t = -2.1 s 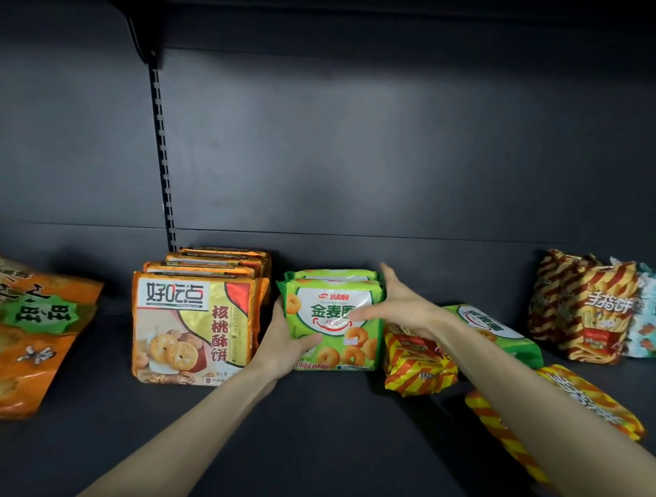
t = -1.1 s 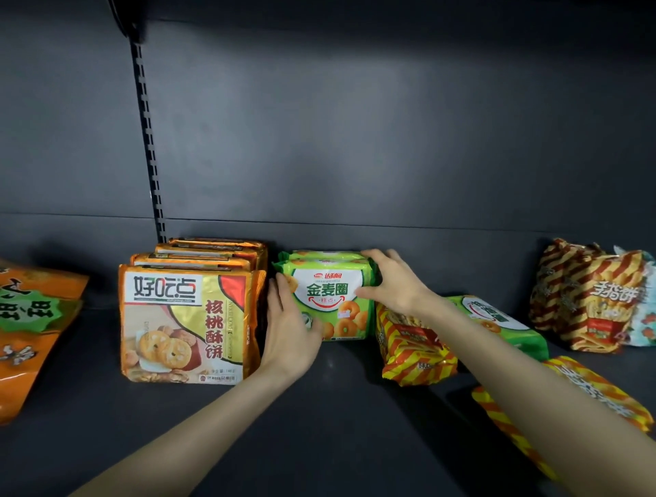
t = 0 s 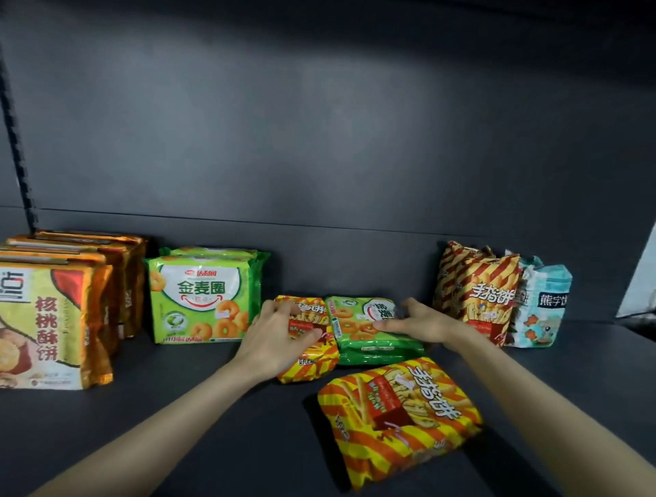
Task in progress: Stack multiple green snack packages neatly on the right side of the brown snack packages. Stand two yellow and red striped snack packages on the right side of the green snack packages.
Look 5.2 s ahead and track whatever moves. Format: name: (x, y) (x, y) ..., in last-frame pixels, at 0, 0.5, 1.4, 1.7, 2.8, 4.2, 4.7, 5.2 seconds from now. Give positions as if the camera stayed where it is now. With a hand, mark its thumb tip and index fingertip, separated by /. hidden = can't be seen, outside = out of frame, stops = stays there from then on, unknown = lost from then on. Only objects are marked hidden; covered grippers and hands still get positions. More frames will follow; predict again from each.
green ring biscuit pack: (371, 328) (391, 316) (325, 287) (212, 318) (143, 324) (194, 322) stops
yellow and red striped snack pack: (305, 337) (314, 335) (342, 334) (342, 334) (342, 334) (327, 327) (326, 322) (315, 313)
yellow and red striped snack pack: (400, 418) (400, 418) (400, 418) (400, 418) (400, 418) (407, 336) (403, 329) (390, 313)
left hand: (323, 325)/(299, 303) (333, 325)/(311, 309) (280, 302)/(273, 274) (193, 334)/(182, 309) (178, 364)/(190, 334) (335, 326)/(321, 337) (343, 363)/(302, 321) (322, 357)/(292, 309)
right hand: (374, 325)/(400, 309) (381, 322)/(397, 285) (340, 260)/(354, 238) (258, 283)/(261, 260) (260, 305)/(268, 276) (399, 321)/(425, 263) (384, 332)/(406, 277) (384, 319)/(404, 284)

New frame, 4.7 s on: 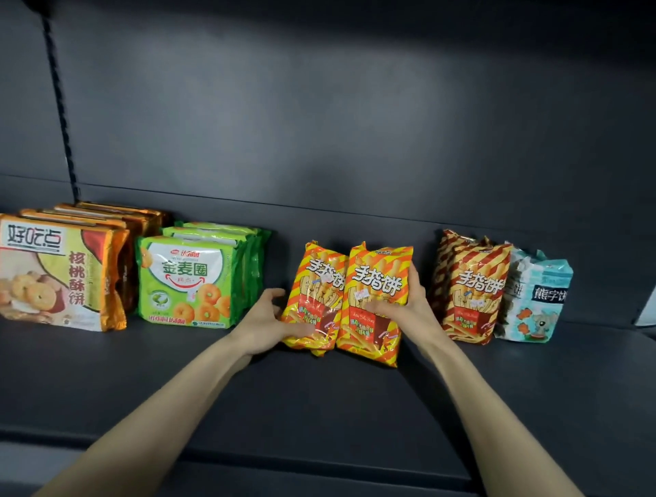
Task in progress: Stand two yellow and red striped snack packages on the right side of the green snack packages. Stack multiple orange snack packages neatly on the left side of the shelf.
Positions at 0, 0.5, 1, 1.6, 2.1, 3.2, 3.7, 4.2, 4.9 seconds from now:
yellow and red striped snack pack: (317, 298) (308, 289) (304, 290) (339, 284) (340, 282) (338, 279) (346, 277) stops
yellow and red striped snack pack: (375, 303) (371, 291) (345, 264) (339, 236) stops
left hand: (317, 329)/(289, 292) (302, 324)/(281, 281) (299, 323)/(271, 279) (344, 305)/(326, 279) (331, 304)/(321, 271) (317, 301)/(310, 292) (281, 289)/(278, 263) (48, 267)/(63, 212) outside
right hand: (354, 304)/(388, 258) (363, 295)/(389, 266) (348, 275)/(365, 258) (334, 277)/(351, 257) (335, 284)/(345, 255) (352, 288)/(366, 268) (338, 292)/(348, 264) (149, 260)/(172, 224) outside

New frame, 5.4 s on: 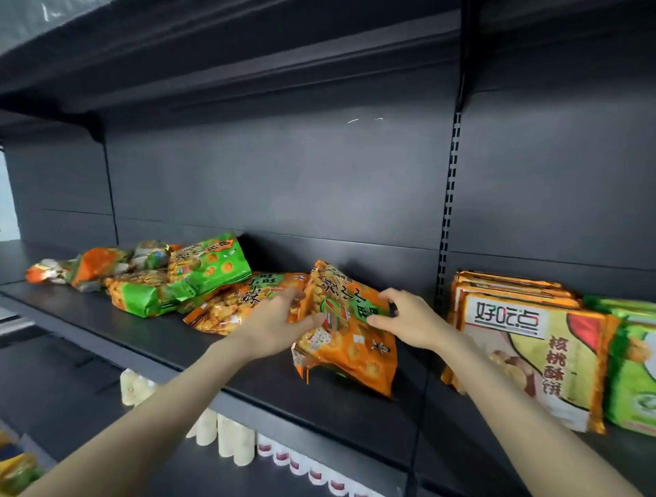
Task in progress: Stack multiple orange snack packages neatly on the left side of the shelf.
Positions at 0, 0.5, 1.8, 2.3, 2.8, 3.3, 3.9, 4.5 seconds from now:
orange snack bag: (348, 328) (359, 335) (374, 319) (368, 314) (359, 314) (354, 313) (350, 307) (315, 300)
orange snack bag: (244, 303) (244, 303) (244, 303) (265, 303) (283, 308) (275, 306) (285, 283) (291, 248)
left hand: (328, 312)/(308, 291) (315, 315)/(309, 289) (269, 282)/(289, 293) (268, 282)/(260, 296) (275, 296)/(259, 302) (269, 312)/(266, 287) (277, 292)/(276, 278) (262, 298)/(279, 275)
right hand: (364, 316)/(375, 291) (338, 306)/(372, 306) (340, 295)/(377, 274) (342, 290)/(374, 269) (340, 291)/(360, 276) (338, 296)/(357, 278) (338, 293)/(347, 268) (310, 277)/(320, 250)

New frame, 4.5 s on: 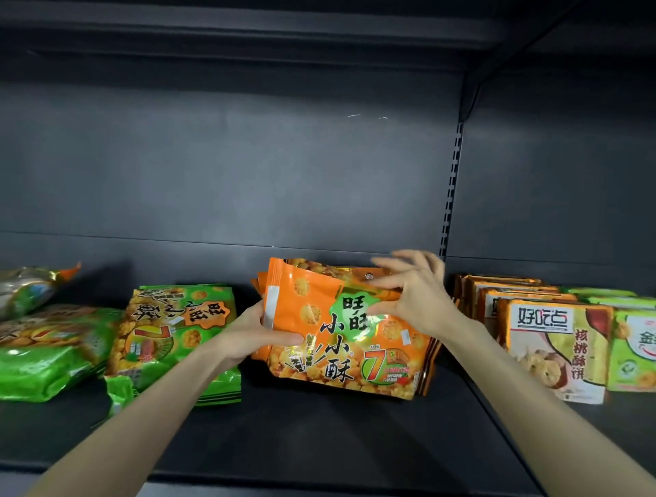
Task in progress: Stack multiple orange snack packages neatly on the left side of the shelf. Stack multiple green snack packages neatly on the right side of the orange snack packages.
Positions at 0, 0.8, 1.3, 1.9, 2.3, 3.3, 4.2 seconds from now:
orange snack bag: (333, 272) (346, 274) (342, 271) (340, 273) (316, 276) stops
green snack bag: (174, 343) (174, 343) (174, 343) (174, 343) (174, 343) (125, 352) (147, 348)
green snack bag: (49, 351) (49, 351) (49, 351) (49, 351) (49, 351) (6, 363) (26, 357)
left hand: (309, 345)/(300, 306) (304, 346)/(290, 297) (304, 352)/(284, 300) (295, 328)/(262, 276) (271, 289)/(250, 258) (43, 341)/(38, 329) (54, 330)/(59, 316)
right hand: (362, 306)/(361, 271) (397, 321)/(448, 260) (382, 326)/(398, 269) (385, 323)/(396, 271) (357, 290)/(358, 258) (150, 339)/(187, 311) (155, 322)/(195, 328)

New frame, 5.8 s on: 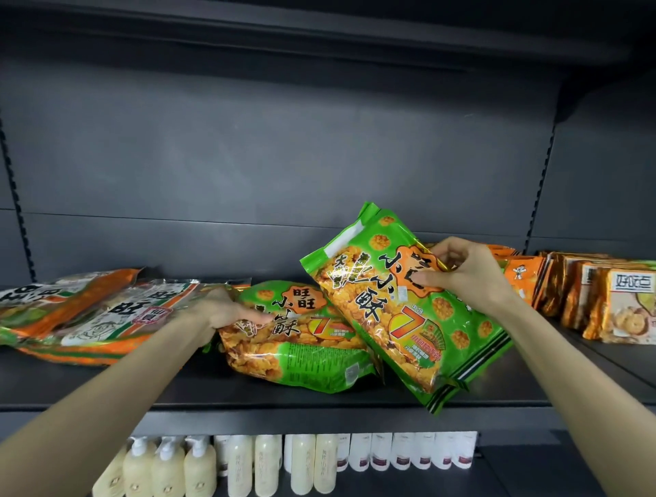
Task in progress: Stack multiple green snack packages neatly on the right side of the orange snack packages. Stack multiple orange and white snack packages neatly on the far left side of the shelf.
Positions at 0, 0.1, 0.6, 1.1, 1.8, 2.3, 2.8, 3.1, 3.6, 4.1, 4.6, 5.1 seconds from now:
green snack bag: (407, 305) (406, 301) (366, 285) (334, 290) (315, 306) (317, 293) (319, 292) (318, 289) (318, 289) (322, 290) (337, 288) (337, 288)
green snack bag: (297, 336) (301, 330) (274, 287) (247, 273) (317, 239) stops
orange and white rice cracker bag: (56, 302) (56, 302) (56, 302) (56, 302) (56, 302) (56, 302) (56, 302) (56, 302) (56, 302) (56, 302) (56, 302) outside
left hand: (272, 318)/(251, 298) (284, 312)/(246, 279) (258, 288)/(237, 258) (265, 262)/(251, 258) (277, 326)/(271, 277) (288, 306)/(264, 261) (288, 296)/(272, 243) (287, 292)/(261, 234) (284, 292)/(255, 264) (265, 270)/(252, 262) (125, 301)/(111, 289) (35, 293)/(16, 284)
right hand: (410, 275)/(425, 260) (410, 267)/(424, 254) (380, 266)/(395, 252) (332, 270)/(334, 257) (350, 316)/(365, 252) (346, 300)/(367, 248) (346, 294)/(370, 241) (344, 290)/(371, 235) (351, 287)/(363, 241) (337, 261)/(340, 231) (220, 286)/(227, 267) (145, 303)/(210, 276)

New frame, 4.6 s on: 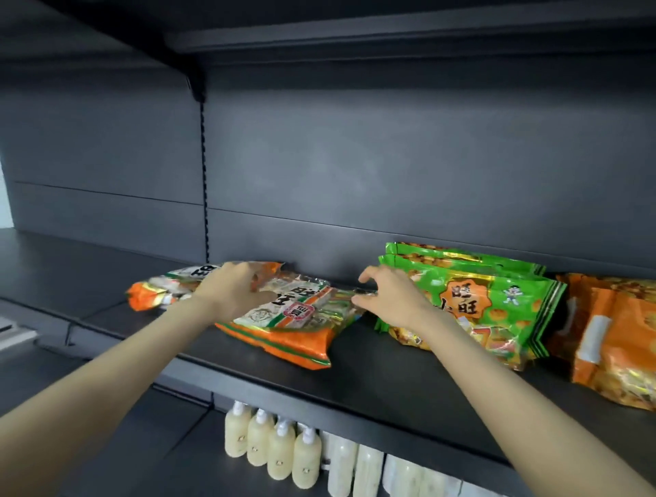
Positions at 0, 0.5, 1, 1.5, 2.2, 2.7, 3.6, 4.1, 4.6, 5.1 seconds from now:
orange and white rice cracker bag: (292, 316) (259, 308) (260, 308) (263, 308) (255, 289) (257, 258) (288, 252) (303, 207) stops
orange and white rice cracker bag: (190, 284) (224, 287) (235, 298) (229, 311) (219, 316) (238, 260) (274, 273) (321, 280) (328, 277) (326, 271)
left hand: (276, 293)/(265, 281) (212, 274)/(199, 264) (204, 271)/(184, 289) (191, 278)/(183, 284) (185, 282)/(176, 279) (173, 234)/(146, 230) (218, 258)/(190, 247) (265, 274)/(249, 244) (271, 293)/(267, 266) (274, 283)/(269, 265)
right hand: (354, 293)/(359, 275) (286, 297)/(339, 280) (282, 305)/(344, 283) (292, 295)/(341, 283) (294, 291)/(319, 266) (310, 266)/(327, 237) (316, 268)/(318, 250) (291, 278)/(313, 259) (298, 290)/(324, 259) (311, 280)/(334, 257)

